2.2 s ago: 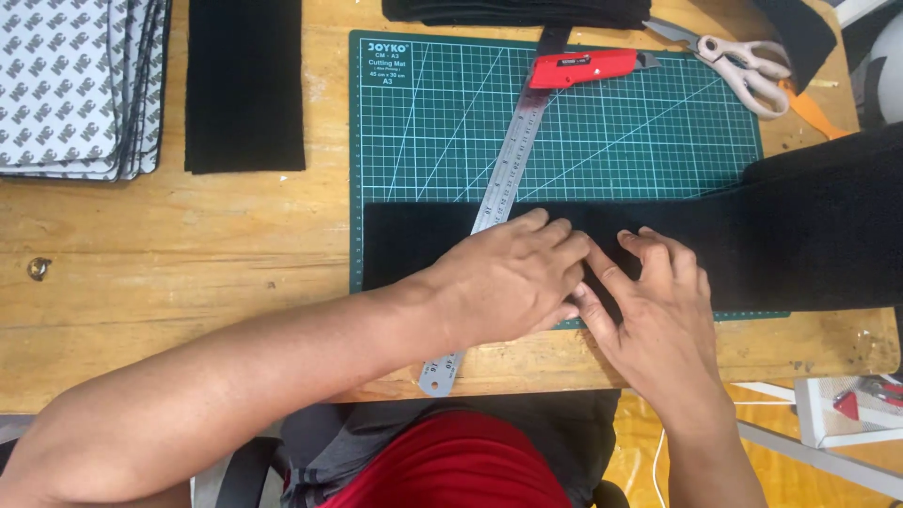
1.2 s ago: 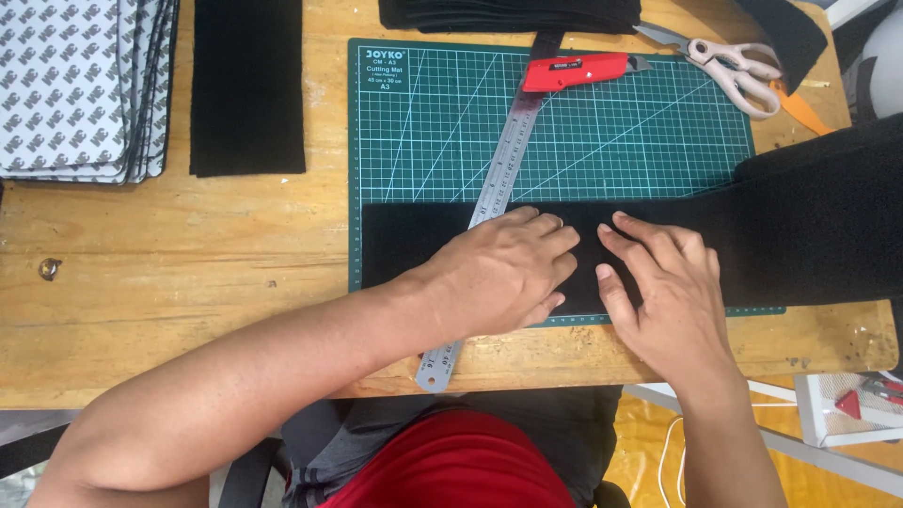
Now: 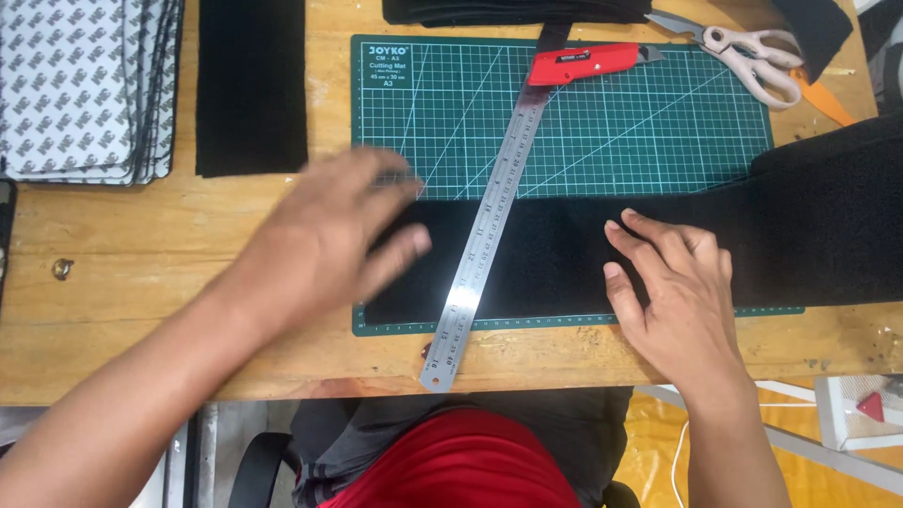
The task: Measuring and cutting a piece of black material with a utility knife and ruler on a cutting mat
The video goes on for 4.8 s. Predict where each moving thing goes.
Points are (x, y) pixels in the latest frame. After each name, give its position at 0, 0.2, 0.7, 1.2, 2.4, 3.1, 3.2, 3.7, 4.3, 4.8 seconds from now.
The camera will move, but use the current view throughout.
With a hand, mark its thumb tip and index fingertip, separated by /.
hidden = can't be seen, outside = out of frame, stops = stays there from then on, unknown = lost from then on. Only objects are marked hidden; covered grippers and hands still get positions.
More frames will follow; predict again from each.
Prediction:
steel ruler: (497, 207) (497, 207) (504, 207) (556, 216) (575, 203) (574, 200) (573, 200) (579, 198) (592, 199) (593, 200)
left hand: (427, 242)/(423, 187) (435, 415)/(478, 303) (458, 401)/(473, 341) (566, 434)/(552, 372) (568, 255)/(576, 256) (573, 259)/(575, 232) (572, 260)/(574, 232) (586, 250)/(585, 214) (587, 273)/(605, 220) (589, 274)/(606, 214)

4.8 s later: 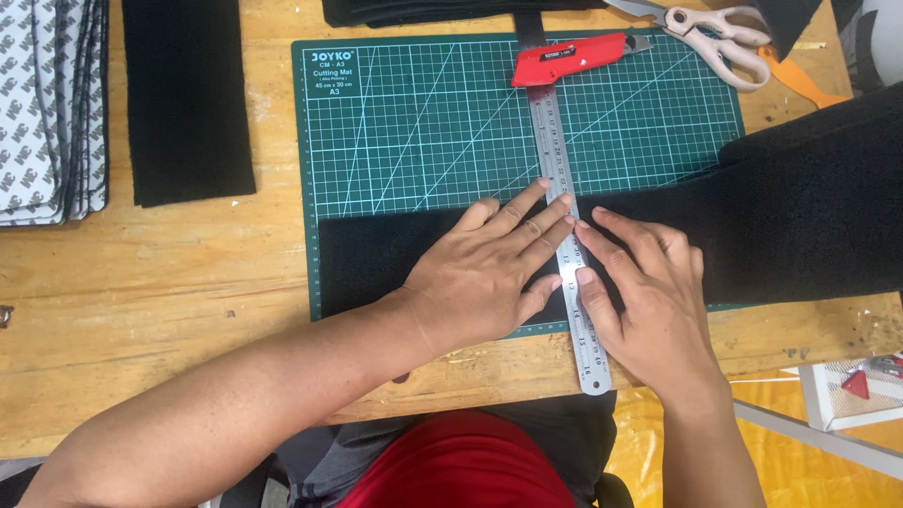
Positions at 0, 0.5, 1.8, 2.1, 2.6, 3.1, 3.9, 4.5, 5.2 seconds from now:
steel ruler: (560, 202) (565, 202) (558, 202) (557, 203) (547, 206) (540, 207) stops
green cutting mat: (526, 176) (526, 176) (524, 176) (521, 177) (510, 180) (502, 182) stops
long black fabric strip: (645, 248) (645, 248) (645, 249) (642, 249) (633, 252) (625, 253) stops
left hand: (557, 283)/(571, 218) (559, 284)/(572, 220) (557, 286)/(571, 220) (554, 286)/(567, 223) (543, 291)/(558, 223) (535, 291)/(550, 225) stops
right hand: (581, 274)/(579, 229) (601, 277)/(598, 243) (754, 304)/(778, 308) (747, 305)/(779, 305) (737, 304)/(768, 306) (729, 312)/(749, 326) (724, 310)/(757, 316) (728, 314)/(754, 322) (544, 387)/(575, 345)

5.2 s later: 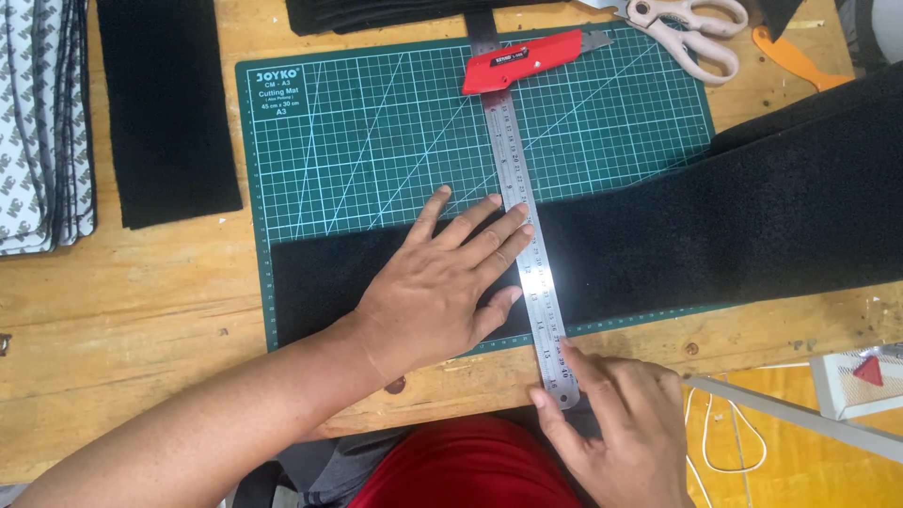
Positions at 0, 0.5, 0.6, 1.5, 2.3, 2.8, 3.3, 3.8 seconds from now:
right hand: (536, 389)/(565, 346) (546, 383)/(562, 349) (547, 382)/(561, 350) (558, 382)/(576, 358) (550, 403)/(573, 378) stops

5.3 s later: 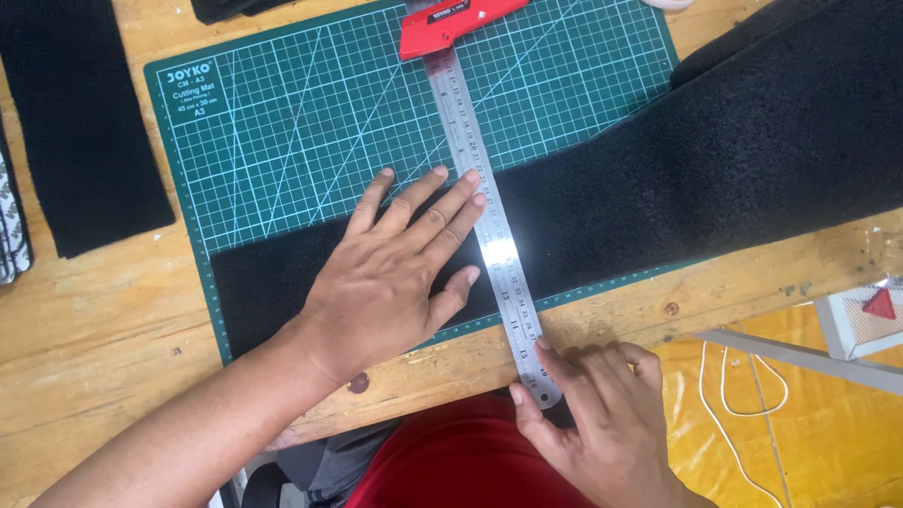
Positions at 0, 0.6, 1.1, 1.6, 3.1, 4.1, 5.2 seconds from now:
red utility knife: (466, 17) (466, 17) (466, 17) (466, 17) (466, 17) (466, 17) (535, 56)
left hand: (476, 273)/(483, 197) (476, 273)/(483, 197) (516, 289)/(480, 208) (527, 321)/(486, 207) (520, 322)/(482, 200) stops
right hand: (514, 387)/(539, 352) (516, 385)/(540, 353) (517, 387)/(540, 353) (518, 387)/(539, 354) (509, 391)/(535, 342) (509, 188)/(521, 126) (581, 95)/(590, 72)

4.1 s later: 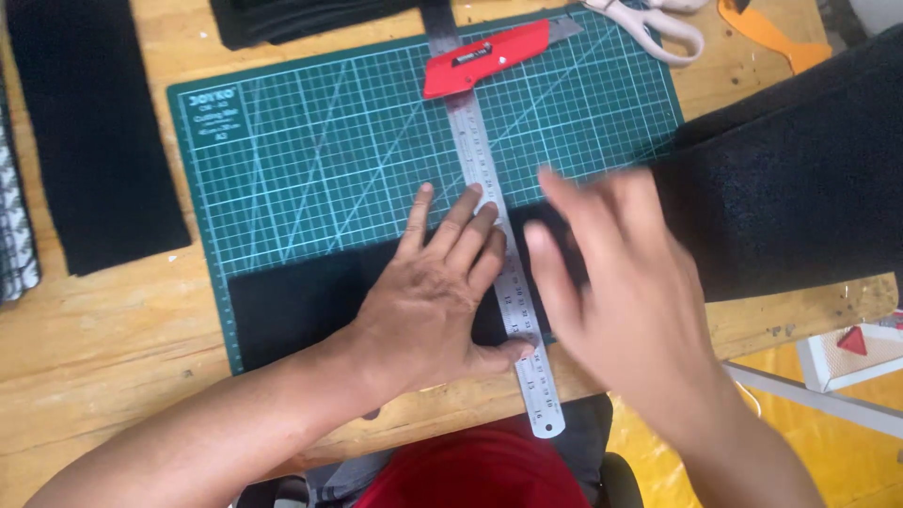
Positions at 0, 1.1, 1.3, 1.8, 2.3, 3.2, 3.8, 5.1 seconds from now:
red utility knife: (495, 56) (558, 121) (573, 226) (581, 287) (582, 290) (582, 314) (588, 320) (536, 268)
right hand: (534, 238)/(546, 180) (613, 168)/(622, 149) (592, 311)/(618, 231) (603, 360)/(617, 296) (604, 361)/(620, 298) (611, 374)/(599, 300) (622, 375)/(599, 304) (531, 332)/(547, 258)

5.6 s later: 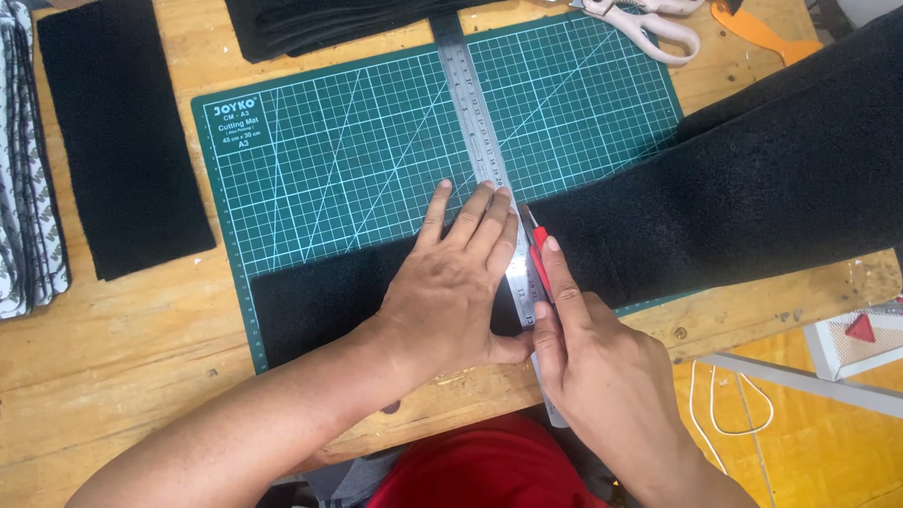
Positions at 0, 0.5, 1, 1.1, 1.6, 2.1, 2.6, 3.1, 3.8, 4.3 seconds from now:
red utility knife: (540, 254) (538, 247) (544, 259) (546, 265) (548, 260) (538, 255) (547, 266) (557, 304) (591, 331) (548, 267)
right hand: (541, 316)/(546, 244) (538, 317)/(544, 247) (545, 339)/(549, 270) (545, 353)/(551, 280) (552, 327)/(558, 253) (542, 318)/(547, 249) (547, 352)/(554, 275) (557, 387)/(563, 316) (594, 408)/(605, 329) (549, 327)/(556, 254)

